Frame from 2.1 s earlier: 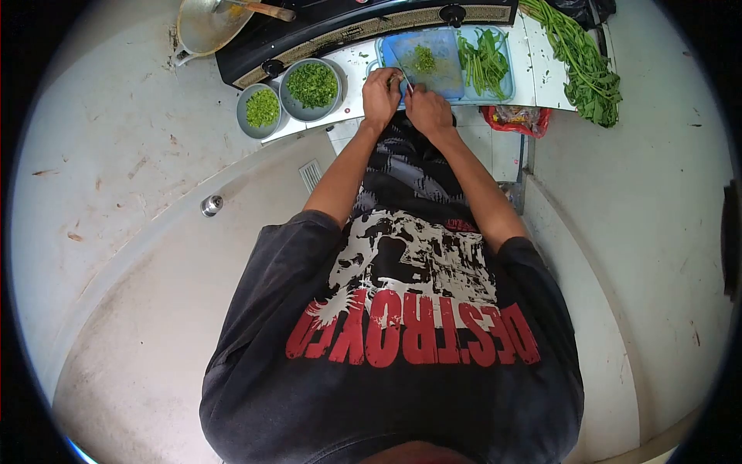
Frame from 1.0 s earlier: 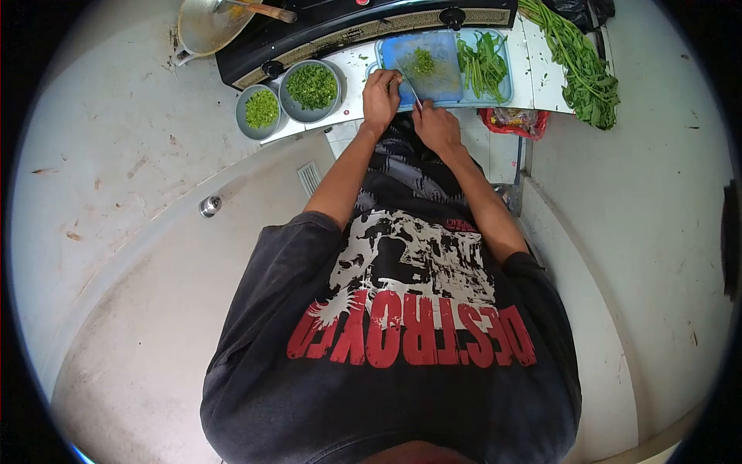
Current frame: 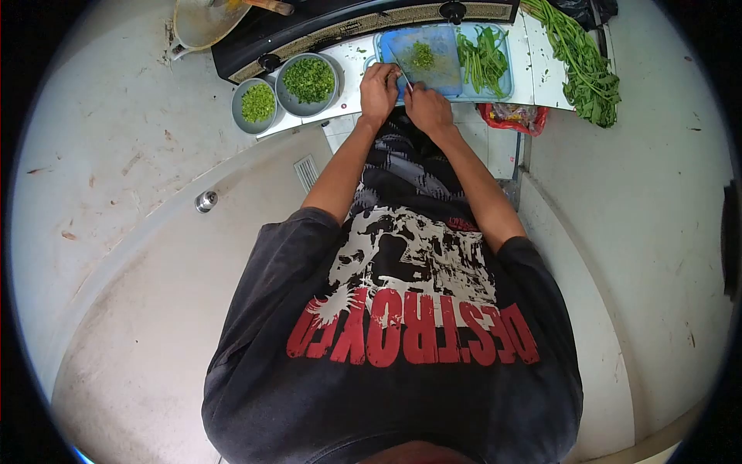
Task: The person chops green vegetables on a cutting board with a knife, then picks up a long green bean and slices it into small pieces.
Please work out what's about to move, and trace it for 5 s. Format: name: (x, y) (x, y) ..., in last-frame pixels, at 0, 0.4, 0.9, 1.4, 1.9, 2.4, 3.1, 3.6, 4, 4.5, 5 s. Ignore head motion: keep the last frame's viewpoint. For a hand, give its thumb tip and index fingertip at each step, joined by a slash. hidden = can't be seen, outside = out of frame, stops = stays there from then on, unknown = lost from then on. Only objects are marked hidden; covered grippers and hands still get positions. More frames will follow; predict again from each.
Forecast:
red-handled kitchen knife: (405, 75) (414, 90) (405, 77) (402, 72) (406, 80) (411, 84) (405, 80) (408, 82) (421, 79) (421, 91) (414, 91)
right hand: (406, 92)/(419, 95) (418, 111)/(430, 114) (406, 95)/(420, 99) (403, 90)/(417, 93) (410, 99)/(423, 103) (414, 102)/(427, 105) (408, 97)/(422, 101) (410, 103)/(424, 105) (420, 99)/(436, 101) (419, 110)/(436, 115) (412, 109)/(431, 112)

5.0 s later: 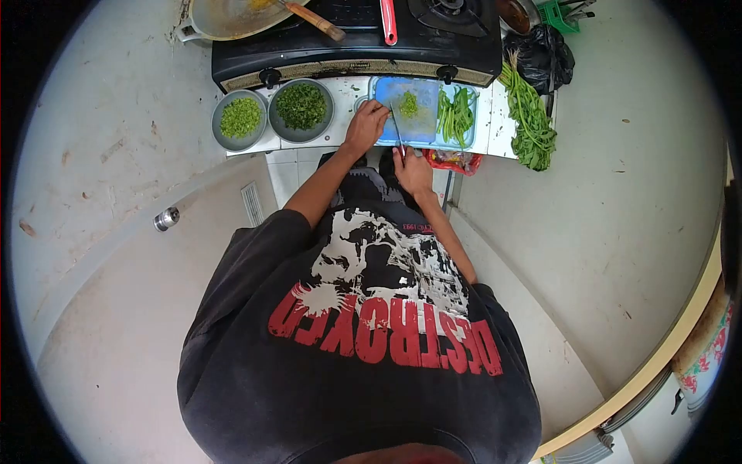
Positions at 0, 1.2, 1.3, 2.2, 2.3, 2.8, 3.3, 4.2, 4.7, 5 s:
red-handled kitchen knife: (398, 135) (394, 114) (394, 117) (396, 126) (395, 124) (396, 128) (394, 118) (393, 117) (395, 127) (397, 120)
right hand: (395, 151)/(407, 155) (391, 131)/(401, 135) (391, 134)/(401, 138) (394, 143)/(403, 147) (393, 141)/(403, 146) (394, 145)/(404, 149) (390, 133)/(400, 137) (390, 135)/(400, 139) (394, 146)/(404, 149) (396, 137)/(404, 142)

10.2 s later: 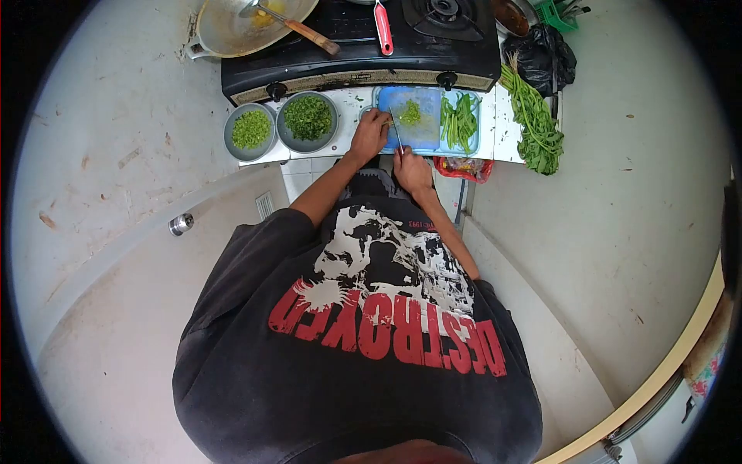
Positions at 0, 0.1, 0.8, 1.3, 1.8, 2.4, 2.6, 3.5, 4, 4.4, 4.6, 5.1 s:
red-handled kitchen knife: (398, 135) (396, 132) (395, 132) (398, 137) (401, 140) (397, 136) (395, 127) (395, 127) (392, 119) (398, 136) stops
right hand: (396, 153)/(406, 156) (394, 148)/(404, 151) (395, 150)/(406, 154) (397, 156)/(408, 161) (400, 158)/(410, 161) (396, 154)/(405, 157) (394, 146)/(404, 148) (394, 146)/(404, 149) (390, 135)/(399, 138) (398, 154)/(408, 158) stops

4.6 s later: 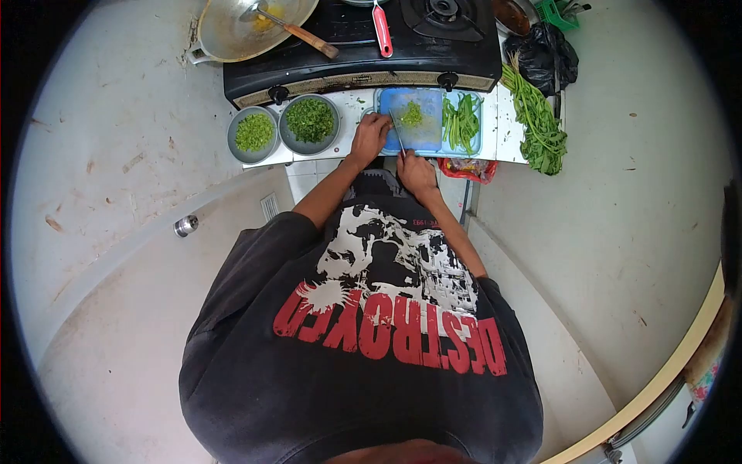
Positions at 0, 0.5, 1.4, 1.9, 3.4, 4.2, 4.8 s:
red-handled kitchen knife: (399, 138) (400, 140) (395, 129) (398, 138) (403, 139) (392, 123) (393, 126)
right hand: (399, 156)/(410, 159) (400, 160)/(410, 161) (394, 146)/(403, 149) (397, 157)/(408, 161) (401, 157)/(412, 160) (392, 139)/(403, 142) (392, 141)/(402, 146)

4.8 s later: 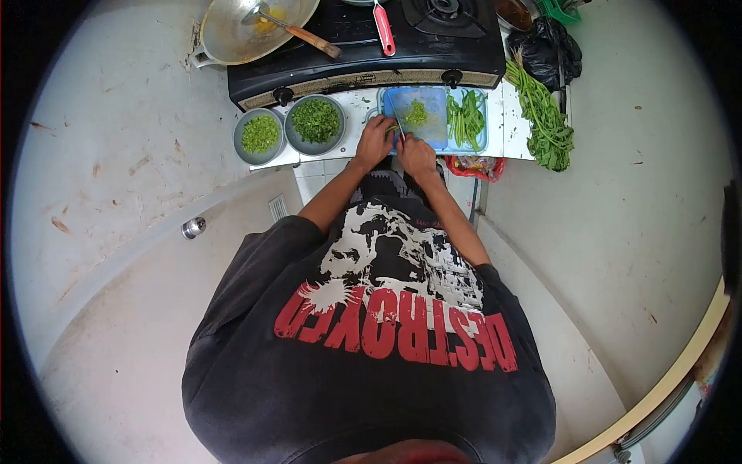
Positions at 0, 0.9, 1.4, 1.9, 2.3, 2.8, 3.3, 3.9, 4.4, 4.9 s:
red-handled kitchen knife: (399, 124) (399, 124) (402, 132) (401, 132) (406, 136) (398, 124) (398, 125) (403, 135) (409, 140) (397, 126)
right hand: (398, 140)/(408, 145) (398, 139)/(408, 143) (401, 147)/(412, 152) (401, 146)/(411, 151) (407, 153)/(418, 158) (397, 140)/(408, 144) (398, 142)/(408, 146) (405, 153)/(416, 157) (410, 158)/(420, 161) (397, 140)/(408, 144)

